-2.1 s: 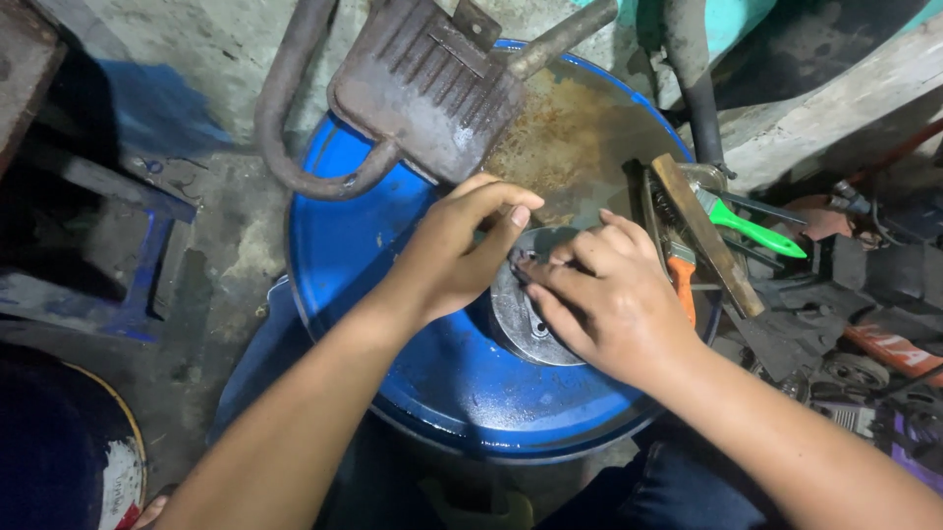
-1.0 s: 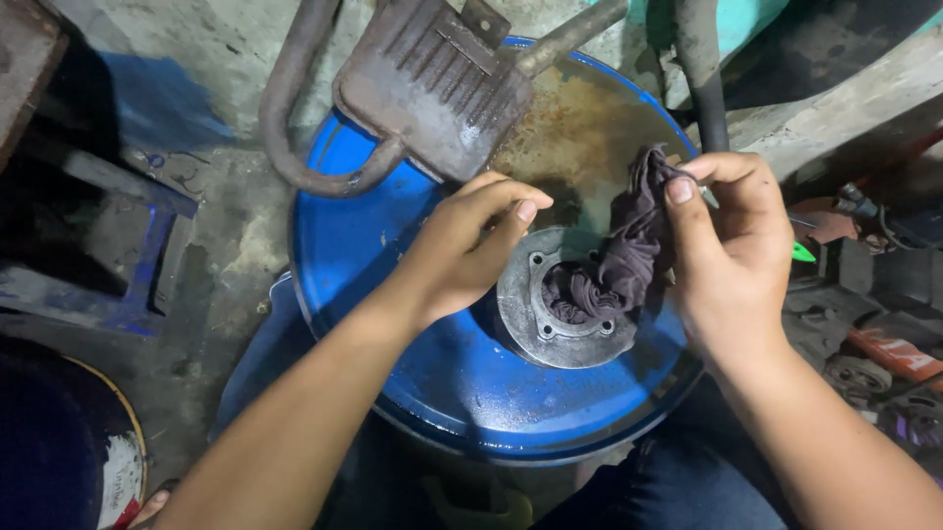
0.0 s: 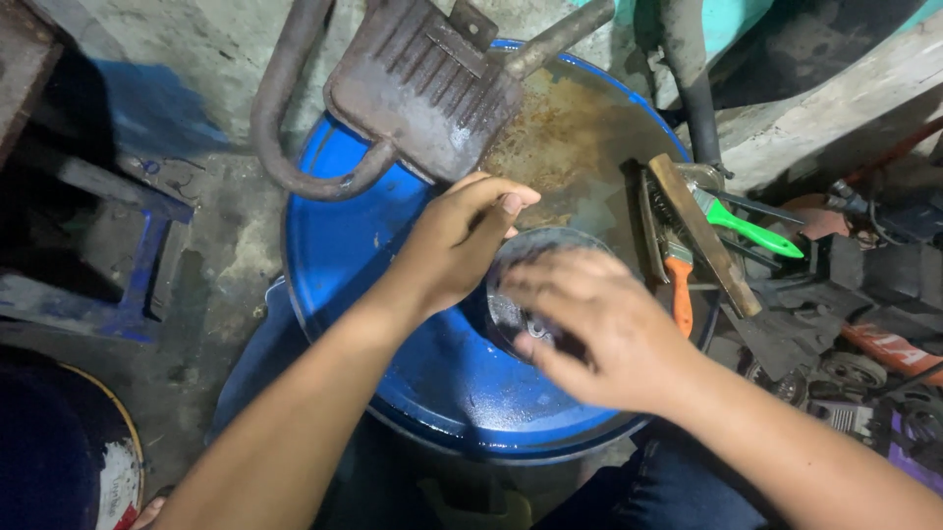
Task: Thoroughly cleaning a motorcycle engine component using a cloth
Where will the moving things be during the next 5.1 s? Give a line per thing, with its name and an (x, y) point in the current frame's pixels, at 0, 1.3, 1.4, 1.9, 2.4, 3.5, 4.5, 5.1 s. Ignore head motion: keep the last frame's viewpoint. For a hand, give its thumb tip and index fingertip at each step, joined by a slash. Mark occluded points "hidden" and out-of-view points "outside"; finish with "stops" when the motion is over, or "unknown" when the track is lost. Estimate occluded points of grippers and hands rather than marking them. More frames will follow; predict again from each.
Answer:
dark purple cloth: (542, 309) (539, 283) (500, 308) (540, 339) (555, 329) (546, 303) (590, 294) (586, 285)
left hand: (513, 198)/(535, 198) (519, 202)/(534, 203) (517, 203)/(533, 204) (524, 218)/(540, 215) (530, 226)/(541, 220) (529, 216)/(545, 234) (523, 222)/(540, 222) (527, 224)/(538, 205)
right hand: (520, 341)/(502, 297) (523, 352)/(523, 242) (531, 400)/(506, 297) (543, 407)/(556, 362) (563, 375)/(589, 359) (543, 349)/(537, 332) (627, 365)/(629, 354) (632, 327)/(633, 312)

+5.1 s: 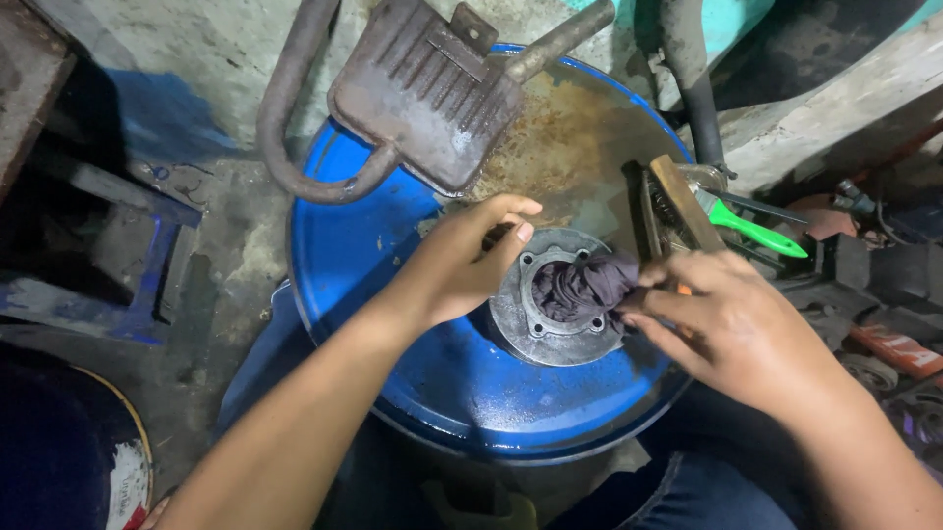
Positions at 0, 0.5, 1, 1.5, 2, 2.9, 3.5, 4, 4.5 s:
dark purple cloth: (586, 287) (583, 298) (582, 300) (581, 301) (583, 293) (580, 292) (582, 302) (545, 290) (557, 289)
left hand: (526, 228)/(538, 209) (529, 230)/(538, 211) (530, 229)/(540, 214) (533, 231)/(539, 216) (531, 234)/(540, 217) (534, 232)/(541, 217) (532, 233)/(543, 220) (524, 222)/(538, 239) (508, 202)/(540, 223)
right hand: (633, 329)/(634, 315) (606, 375)/(598, 351) (612, 369)/(600, 347) (606, 376)/(592, 357) (630, 345)/(616, 329) (621, 350)/(600, 323) (607, 382)/(571, 355) (541, 384)/(512, 319) (540, 363)/(508, 299)

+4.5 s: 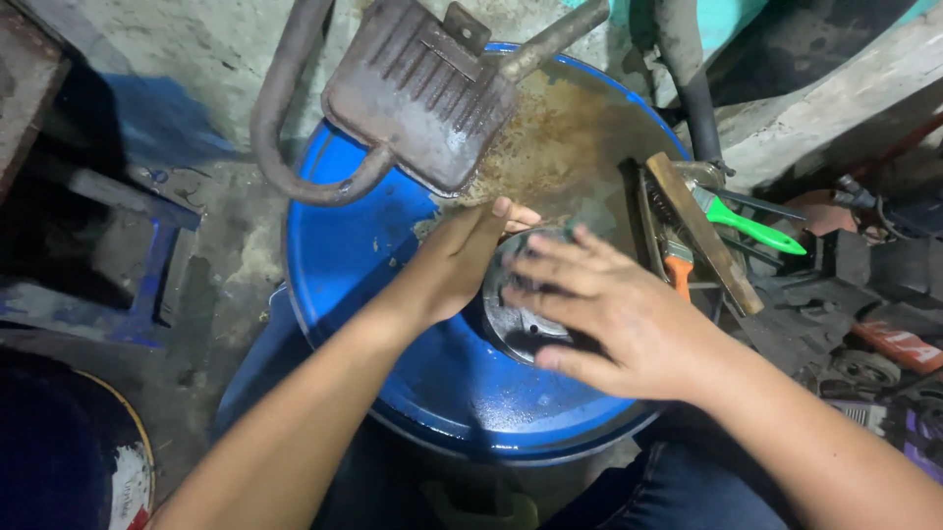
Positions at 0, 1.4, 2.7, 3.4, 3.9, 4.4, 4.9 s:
dark purple cloth: (553, 287) (522, 274) (535, 258) (534, 257) (529, 266) (511, 282) (525, 310)
left hand: (503, 199)/(537, 220) (506, 200)/(538, 220) (512, 198)/(553, 233) (506, 203)/(540, 225) (489, 186)/(537, 216) (487, 189)/(536, 219) (501, 189)/(541, 220)
right hand: (536, 362)/(504, 298) (522, 346)/(536, 287) (530, 317)/(545, 240) (516, 349)/(534, 249) (524, 339)/(530, 246) (528, 439)/(513, 338) (560, 445)/(525, 354)

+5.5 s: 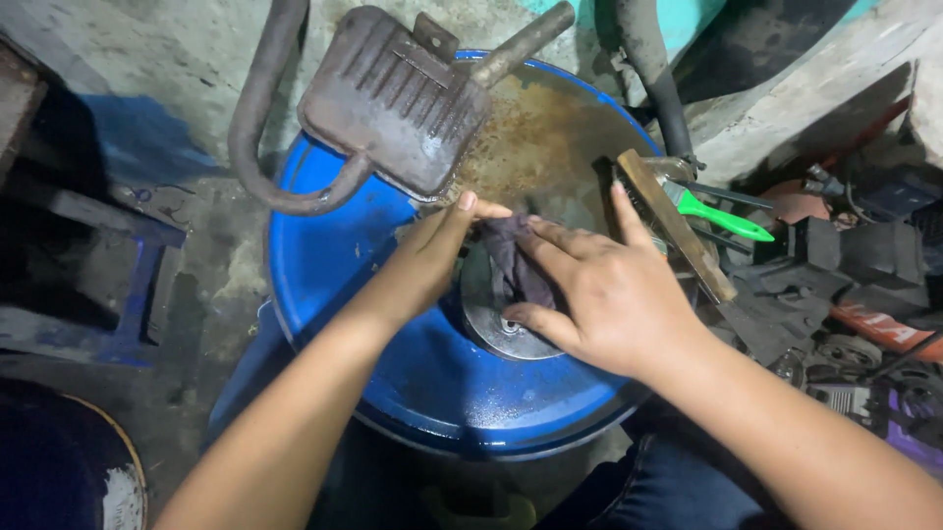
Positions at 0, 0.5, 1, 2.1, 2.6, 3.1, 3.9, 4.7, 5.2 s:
dark purple cloth: (516, 262) (549, 287) (538, 289) (531, 288) (540, 294) (547, 287) (545, 283) (545, 285) (528, 280)
left hand: (469, 194)/(512, 217) (468, 194)/(510, 216) (470, 193)/(512, 214) (492, 203)/(525, 213) (507, 208)/(537, 206) (509, 208)/(540, 211) (513, 207)/(537, 218) (502, 202)/(536, 217) (473, 225)/(500, 197)
right hand: (507, 316)/(523, 236) (593, 319)/(586, 233) (558, 455)/(525, 314) (587, 438)/(533, 321) (628, 410)/(560, 289) (638, 363)/(598, 255) (604, 329)/(575, 255) (605, 303)/(572, 255) (566, 286)/(540, 259)

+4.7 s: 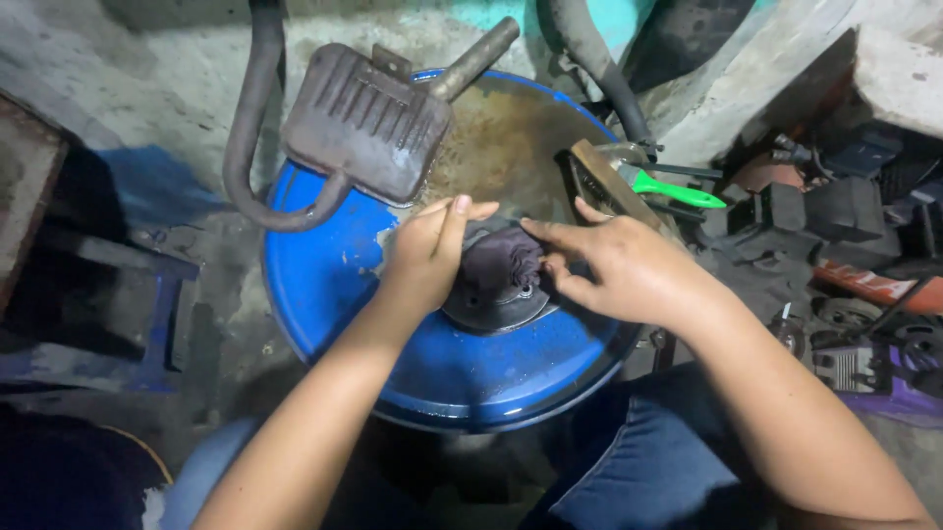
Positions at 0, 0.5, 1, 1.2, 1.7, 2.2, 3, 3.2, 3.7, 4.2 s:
left hand: (459, 196)/(494, 207) (436, 219)/(459, 193) (467, 236)/(477, 208) (451, 228)/(474, 205) (441, 225)/(472, 208) (437, 220)/(469, 206) (442, 222)/(475, 212) stops
right hand: (555, 274)/(524, 235) (528, 266)/(503, 244) (531, 246)/(517, 221) (531, 258)/(529, 246) (541, 275)/(550, 279) (539, 280)/(550, 285) (548, 292)/(555, 293) (546, 248)/(565, 254) (548, 289)/(565, 295) (534, 314)/(544, 314)

